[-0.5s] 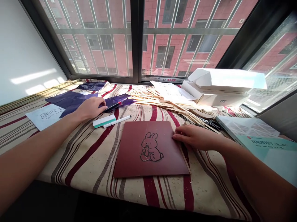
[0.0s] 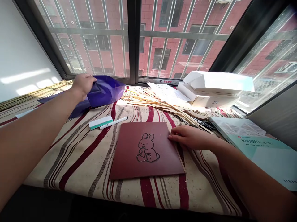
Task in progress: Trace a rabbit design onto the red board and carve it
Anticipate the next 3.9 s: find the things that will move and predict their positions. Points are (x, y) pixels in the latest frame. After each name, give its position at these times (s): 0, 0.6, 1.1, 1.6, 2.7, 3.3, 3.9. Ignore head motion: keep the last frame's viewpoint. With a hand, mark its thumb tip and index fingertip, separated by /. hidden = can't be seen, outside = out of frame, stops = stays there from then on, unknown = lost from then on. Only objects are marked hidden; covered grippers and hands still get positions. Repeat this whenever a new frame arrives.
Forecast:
purple carbon paper sheet: (104, 91) (101, 94) (121, 120) (159, 140) (177, 163) (193, 144) (171, 143)
left hand: (103, 84)/(99, 80) (92, 82)/(90, 81) (96, 109)/(100, 107) (132, 156)/(134, 147) (172, 213)/(185, 206) (232, 208)/(238, 187) (226, 213)/(198, 158)
right hand: (167, 136)/(178, 141) (167, 135)/(179, 141) (166, 122)/(161, 122) (181, 117)/(177, 106) (170, 129)/(168, 120) (201, 119)/(194, 109) (172, 126)/(165, 120)

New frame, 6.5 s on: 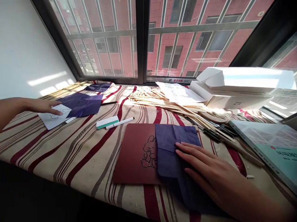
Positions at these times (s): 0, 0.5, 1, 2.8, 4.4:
white paper with rabbit drawing: (55, 115) (60, 114) hidden (187, 151) (176, 143)
larger purple carbon paper sheet: (81, 104) (81, 104) hidden (90, 104) (90, 104)
right hand: (186, 168)/(174, 154) (188, 166)/(174, 155) (187, 168)/(174, 155) (192, 170)/(185, 160) (204, 153)/(200, 141)

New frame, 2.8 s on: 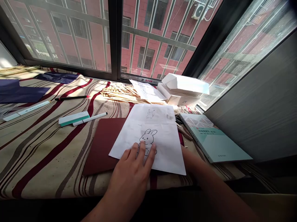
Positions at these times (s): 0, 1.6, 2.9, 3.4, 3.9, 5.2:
white paper with rabbit drawing: (151, 137) (143, 133) (140, 131) (140, 131) (139, 128) (135, 129)
right hand: (153, 150)/(149, 144) (161, 136)/(160, 129) (168, 167)/(157, 165) (154, 159)/(146, 152) (154, 156)/(149, 147) (145, 142)/(144, 133)

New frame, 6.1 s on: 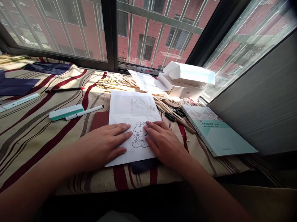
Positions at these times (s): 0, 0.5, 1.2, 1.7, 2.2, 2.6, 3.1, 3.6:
purple carbon paper sheet: (144, 166) (144, 166) (144, 166) (144, 166) (144, 166) (144, 166) (144, 166) (128, 144)
white paper with rabbit drawing: (134, 125) (134, 125) (134, 125) (134, 125) (134, 125) (134, 124) (136, 118) (135, 118)
left hand: (126, 149)/(133, 135) (126, 146)/(134, 137) (130, 148)/(138, 137) (126, 151)/(137, 141) (123, 163)/(138, 153) (108, 156)/(124, 141) (149, 181)/(162, 167) (150, 167)/(150, 168)
right hand: (146, 136)/(143, 127) (146, 136)/(143, 127) (146, 136)/(143, 127) (146, 136)/(143, 127) (146, 137)/(143, 128) (147, 137)/(143, 128) (152, 139)/(143, 131) (148, 138)/(145, 129)

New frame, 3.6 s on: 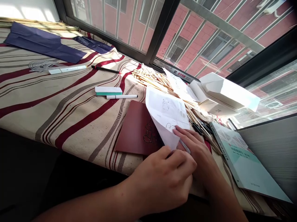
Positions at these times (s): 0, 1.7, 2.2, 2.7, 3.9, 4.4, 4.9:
purple carbon paper sheet: (160, 139) (168, 137) (173, 140) (170, 168) stops
white paper with rabbit drawing: (168, 117) (169, 121) (174, 125) (168, 127) stops
red and black pen: (106, 70) (106, 70) (106, 70) (106, 70) (106, 70) (106, 70) (114, 69)
left hand: (187, 170)/(182, 171) (185, 171)/(185, 165) (186, 178)/(185, 171) (183, 188)/(189, 180) (168, 149)/(170, 123) unknown

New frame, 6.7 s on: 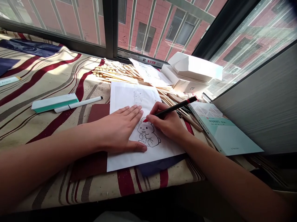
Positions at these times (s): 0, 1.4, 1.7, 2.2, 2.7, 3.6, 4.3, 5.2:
red and black pen: (170, 109) (168, 113) (169, 114) stops

